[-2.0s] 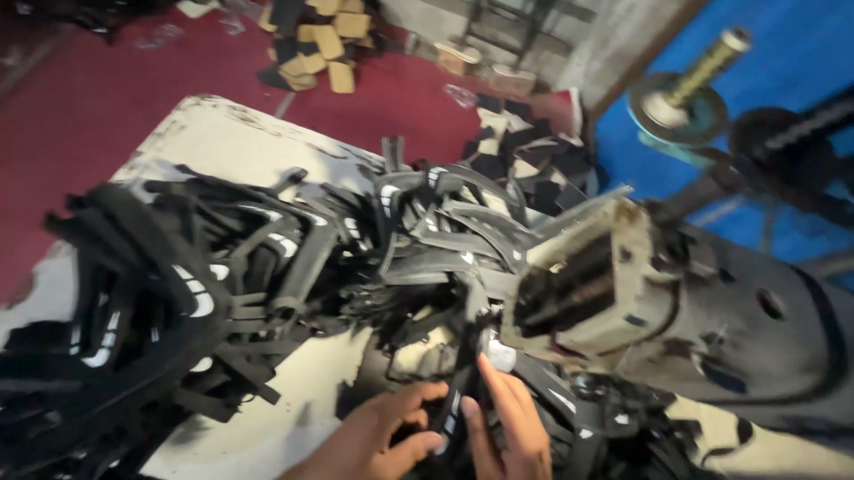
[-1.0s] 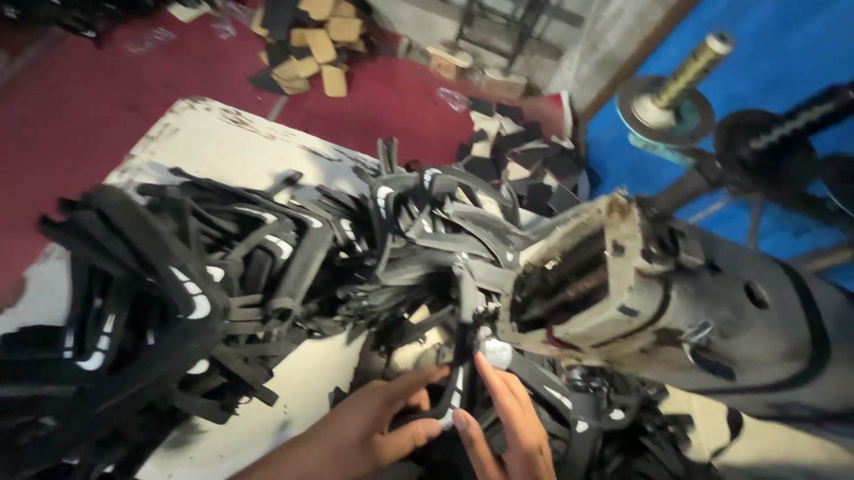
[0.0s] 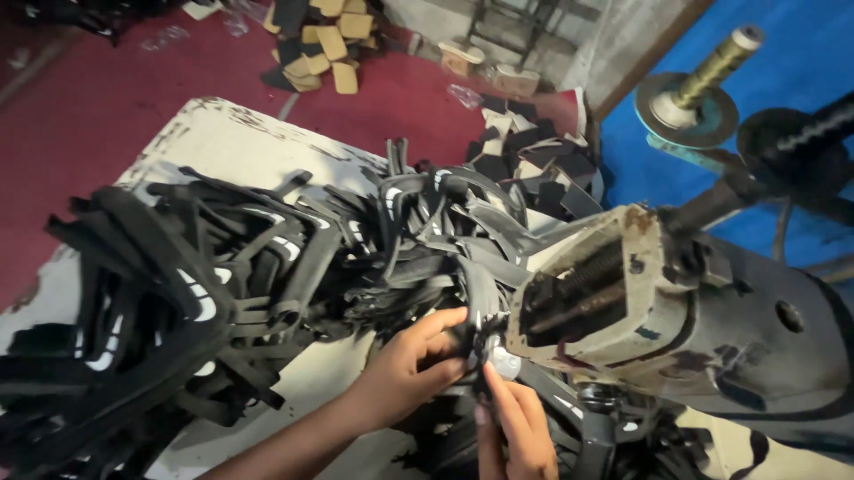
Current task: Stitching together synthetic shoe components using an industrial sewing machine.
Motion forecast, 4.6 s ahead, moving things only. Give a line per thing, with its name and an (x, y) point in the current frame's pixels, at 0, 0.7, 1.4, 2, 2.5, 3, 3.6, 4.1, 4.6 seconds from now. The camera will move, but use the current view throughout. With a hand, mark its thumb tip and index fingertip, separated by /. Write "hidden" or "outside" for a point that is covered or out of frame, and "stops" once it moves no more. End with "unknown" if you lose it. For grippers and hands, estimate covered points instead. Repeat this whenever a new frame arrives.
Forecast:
black V-shaped sandal strap with white logo: (480, 340) (471, 339) (463, 338) (464, 340) (459, 339) (463, 321) (475, 249) (470, 221) (470, 221)
black V-shaped sandal strap with white logo: hidden hidden hidden hidden hidden hidden hidden (521, 424) (453, 439)
left hand: (460, 368)/(466, 315) (464, 359)/(477, 354) (461, 361)/(469, 339) (460, 371)/(471, 343) (465, 367)/(468, 341) (442, 435)/(440, 411) (458, 384)/(461, 340) (463, 454)/(463, 443) (453, 434)/(462, 396)
right hand: (480, 411)/(486, 368) (508, 446)/(526, 420) unknown

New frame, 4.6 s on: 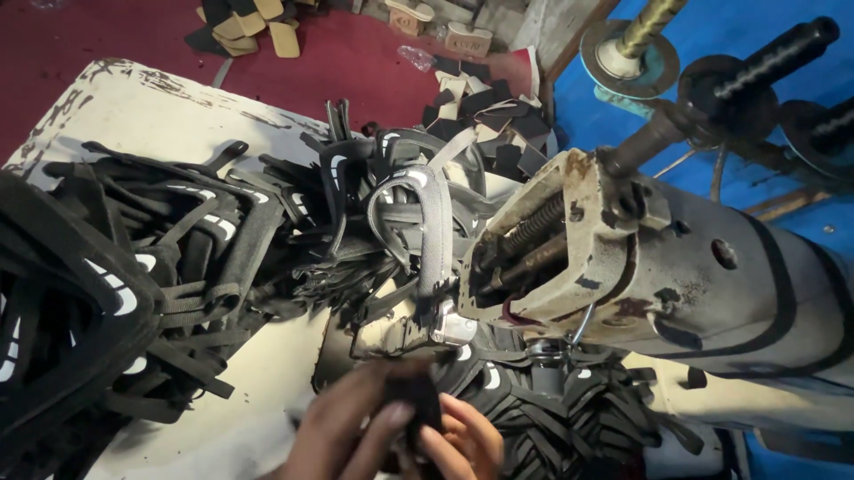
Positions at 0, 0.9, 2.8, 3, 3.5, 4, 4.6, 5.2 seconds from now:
black V-shaped sandal strap with white logo: (414, 407) (419, 401) (431, 292) (431, 294) (420, 293) (410, 301) (411, 231) (305, 205)
left hand: (412, 403)/(420, 364) (417, 353)/(411, 315) (426, 326)/(407, 364) (420, 330)/(421, 352) (412, 343)/(416, 323) (413, 376)/(411, 332) (409, 371)/(405, 319) (403, 364)/(400, 331)

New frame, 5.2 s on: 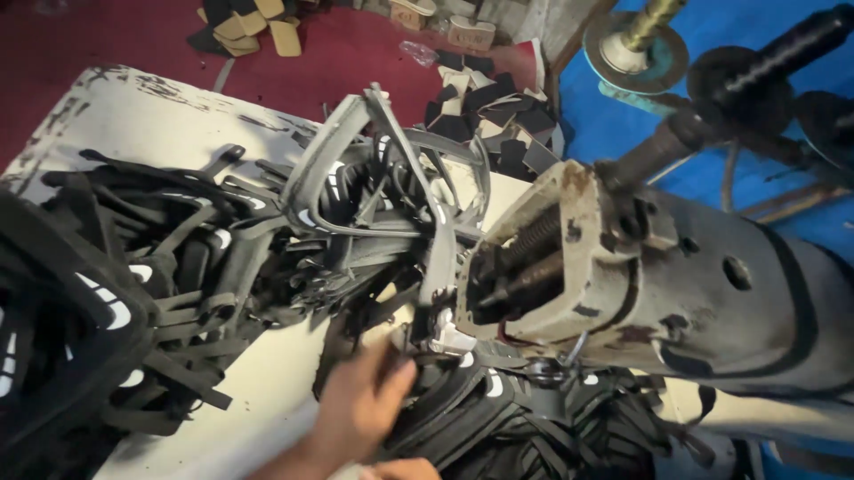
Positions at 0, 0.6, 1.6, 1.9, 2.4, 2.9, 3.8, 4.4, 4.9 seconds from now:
black V-shaped sandal strap with white logo: (491, 383) (500, 404) (428, 402) (424, 402) (420, 399) (428, 344) (427, 319) (431, 298) (426, 305)
left hand: (408, 366)/(405, 332) (452, 463)/(450, 415) (424, 370)/(426, 327) (425, 346)/(427, 310) (404, 436)/(407, 374) (413, 367)/(421, 303) (425, 345)/(420, 327) (429, 329)/(429, 319) (416, 344)/(424, 325)
right hand: (382, 478)/(385, 474) (549, 430)/(539, 401) (445, 392)/(452, 352) (443, 379)/(448, 339) (443, 379)/(452, 339) (443, 381)/(448, 340) (454, 382)/(456, 334) (728, 449)/(754, 436) (684, 442)/(695, 431)

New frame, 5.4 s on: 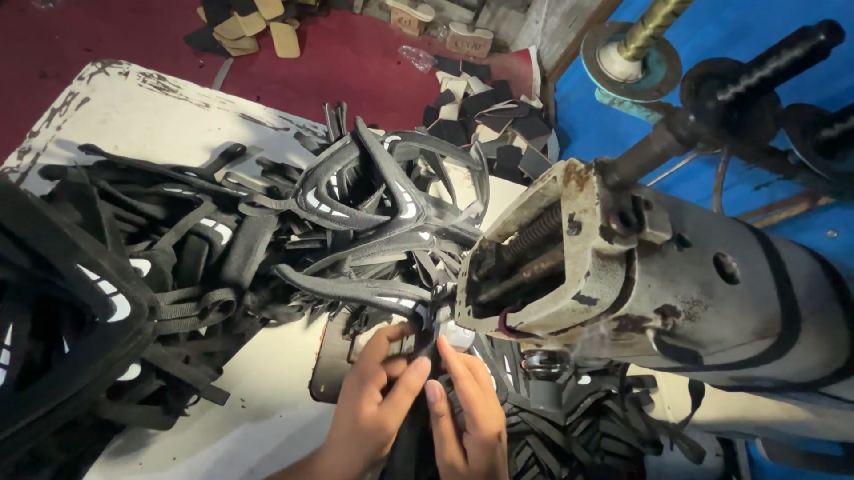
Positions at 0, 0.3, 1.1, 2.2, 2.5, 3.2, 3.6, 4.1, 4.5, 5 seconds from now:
black V-shaped sandal strap with white logo: (419, 311) (423, 282) (430, 232) (367, 238) stops
black V-shaped sandal strap with white logo: hidden hidden (486, 383) (427, 386) (428, 398) (419, 391) (432, 327) (419, 313) (428, 287) (422, 304)
left hand: (421, 365)/(418, 337) (412, 380)/(411, 353) (404, 345)/(403, 322) (416, 397)/(419, 345) (419, 377)/(421, 328) (404, 426)/(408, 367) (414, 345)/(424, 293) (423, 342)/(413, 326) (427, 323)/(431, 294) (416, 354)/(408, 339)
right hand: (434, 386)/(444, 341) (431, 382)/(441, 338) (387, 459)/(392, 439) (437, 404)/(447, 359) (439, 384)/(446, 342) (434, 378)/(443, 333) (439, 375)/(447, 335) (450, 375)/(454, 329) unknown

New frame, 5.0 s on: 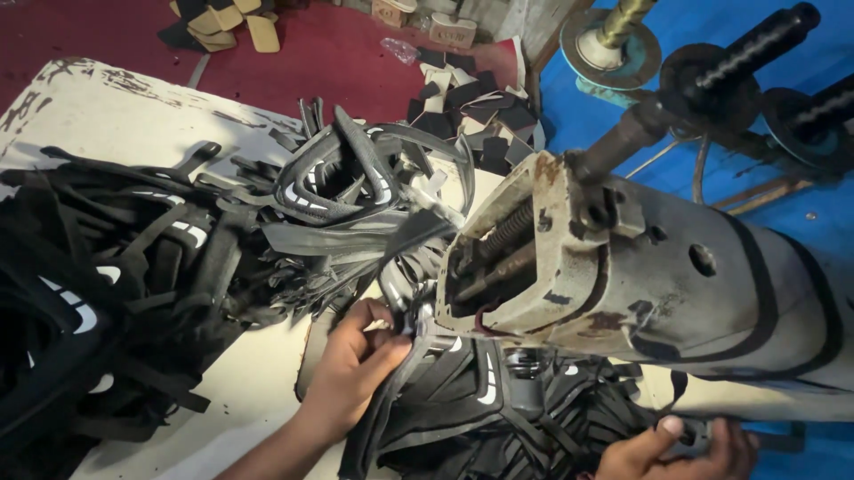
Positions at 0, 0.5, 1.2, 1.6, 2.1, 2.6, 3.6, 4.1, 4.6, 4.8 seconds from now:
black V-shaped sandal strap with white logo: (403, 299) (395, 301) (398, 225) (398, 180) (393, 175) stops
black V-shaped sandal strap with white logo: (487, 392) (487, 392) (487, 392) (487, 392) (475, 405) (401, 413) (392, 415) (397, 337) (397, 317) (394, 313)
left hand: (398, 349)/(390, 334) (403, 334)/(397, 295) (386, 416)/(375, 370) (393, 334)/(397, 293) (454, 437)/(450, 412) (393, 395)/(390, 341) (378, 434)/(381, 378) (381, 351)/(393, 302) (402, 339)/(396, 297) (406, 344)/(396, 310)
right hand: (670, 417)/(711, 423) (425, 405)/(441, 351) (414, 378)/(416, 338) (413, 381)/(413, 337) (476, 398)/(501, 384) (413, 430)/(427, 384) (411, 376)/(417, 331) (412, 379)/(416, 335) (431, 372)/(428, 329) (431, 376)/(434, 329)

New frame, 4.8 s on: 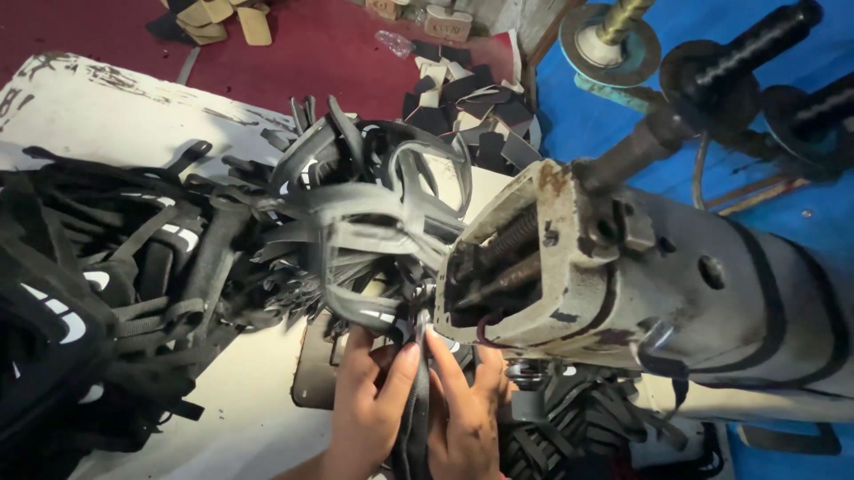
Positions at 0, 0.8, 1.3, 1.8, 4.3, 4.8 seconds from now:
black V-shaped sandal strap with white logo: (398, 320) (408, 296) (402, 301) (400, 319) stops
left hand: (409, 352)/(399, 317) (401, 327)/(410, 314) (400, 328)/(406, 322) (399, 358)/(393, 351) (403, 341)/(403, 332) (397, 362)/(396, 340)

